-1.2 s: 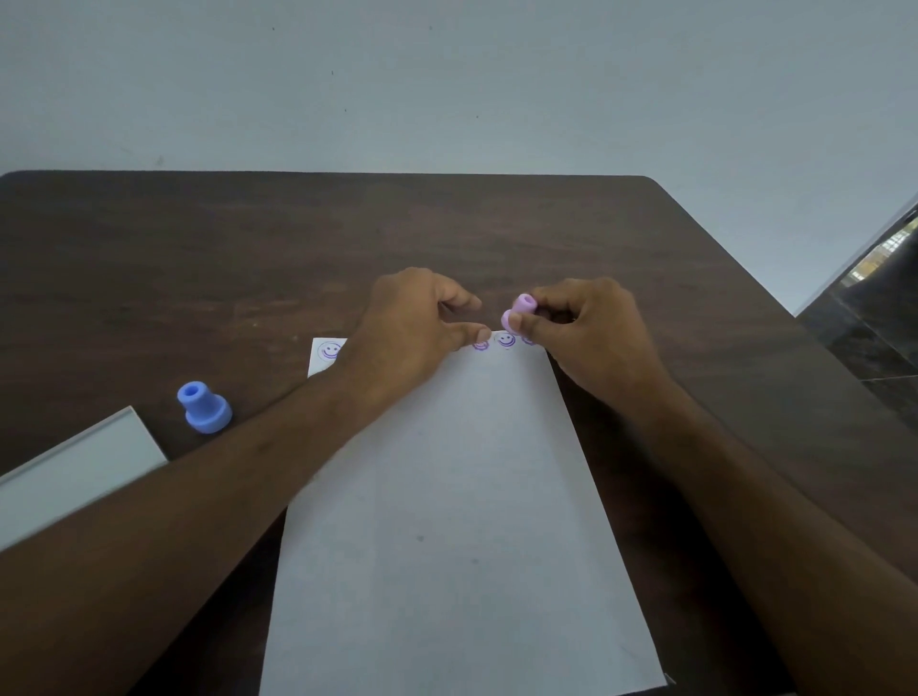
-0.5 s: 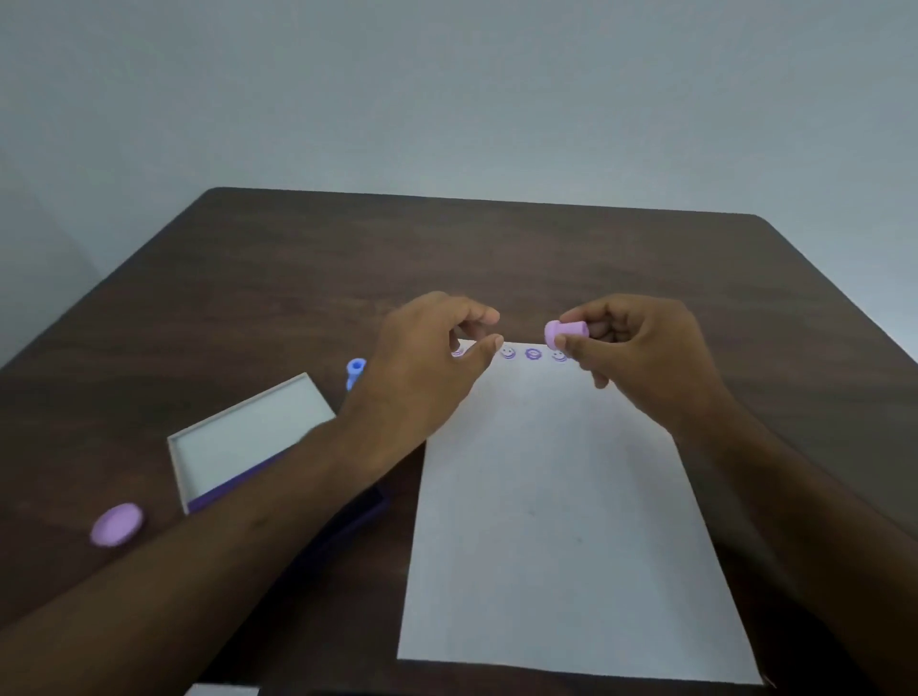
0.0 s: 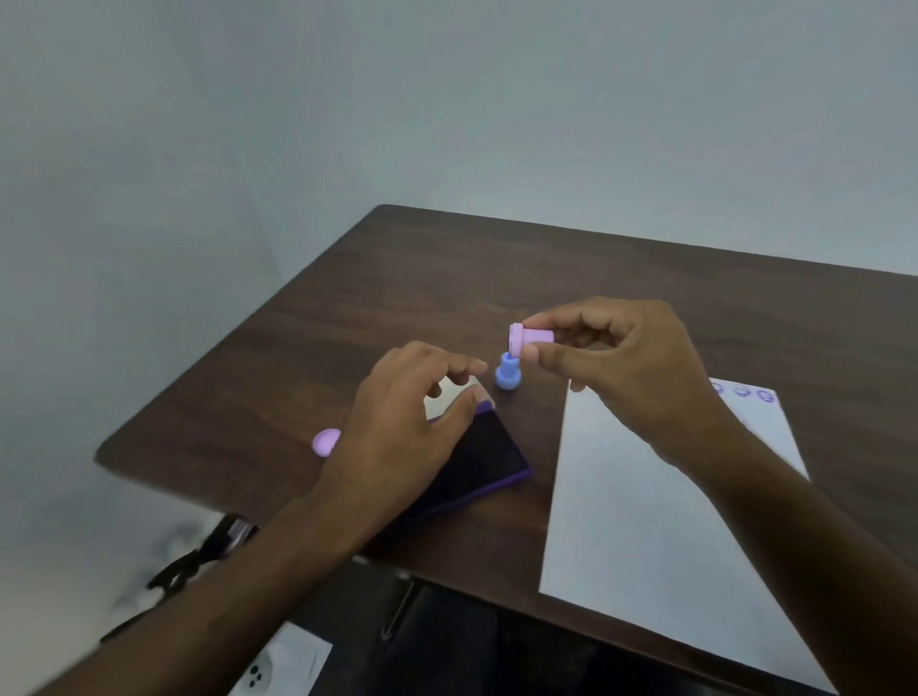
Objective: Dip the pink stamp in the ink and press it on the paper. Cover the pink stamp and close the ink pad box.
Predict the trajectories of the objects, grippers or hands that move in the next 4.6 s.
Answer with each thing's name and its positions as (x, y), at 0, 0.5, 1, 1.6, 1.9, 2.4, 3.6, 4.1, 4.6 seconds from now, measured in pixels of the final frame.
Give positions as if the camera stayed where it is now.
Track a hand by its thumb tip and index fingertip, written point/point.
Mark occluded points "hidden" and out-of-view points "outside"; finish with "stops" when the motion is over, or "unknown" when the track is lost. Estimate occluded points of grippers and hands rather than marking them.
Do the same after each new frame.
pink stamp: (529, 339) (424, 371) (416, 378) (410, 387) (398, 388) (387, 384) (402, 366) (465, 331) (538, 382)
round pink stamp cap: (326, 442) (326, 442) (328, 427) (348, 409) (358, 399) (375, 383) (385, 367) (450, 333) (531, 392)
left hand: (476, 388)/(483, 367) (354, 439)/(340, 400) (346, 427)/(333, 410) (342, 372)/(373, 395) (358, 377)/(353, 346) (363, 367)/(380, 339) (374, 367)/(386, 363) (424, 354)/(431, 361) (492, 371)/(498, 365)
right hand: (525, 346)/(523, 327) (413, 370)/(426, 354) (409, 378)/(421, 361) (408, 389)/(414, 368) (396, 391)/(402, 369) (382, 389)/(386, 363) (393, 369)/(401, 343) (461, 330)/(469, 302) (527, 379)/(537, 366)

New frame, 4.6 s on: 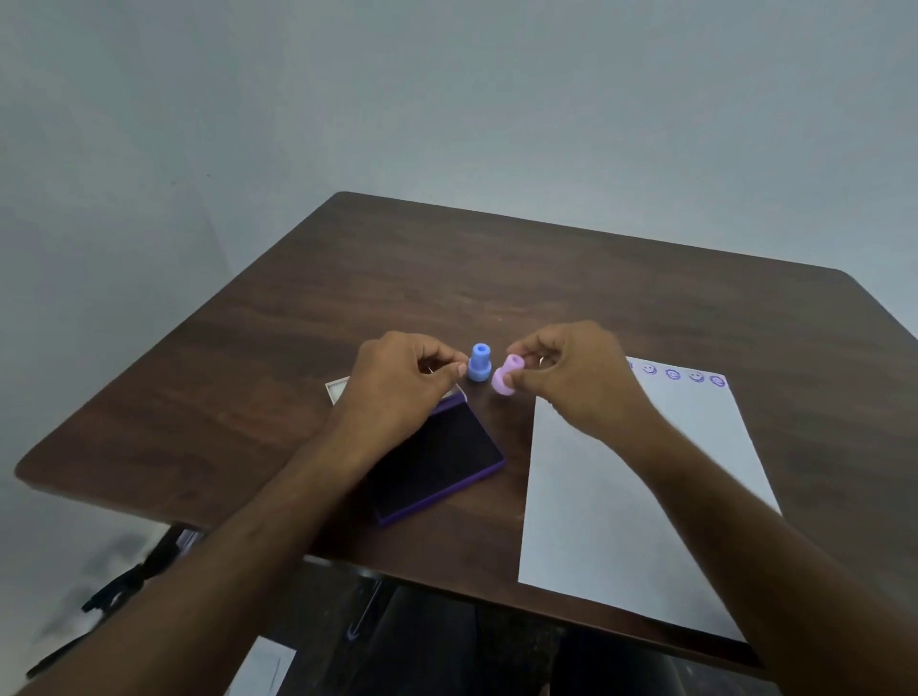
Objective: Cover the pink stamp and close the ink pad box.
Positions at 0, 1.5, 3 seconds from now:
left hand: (464, 363)/(469, 357) (308, 348)/(315, 373) (310, 420)/(343, 416)
right hand: (499, 370)/(507, 357) (440, 356)/(441, 356) (472, 411)/(481, 423)

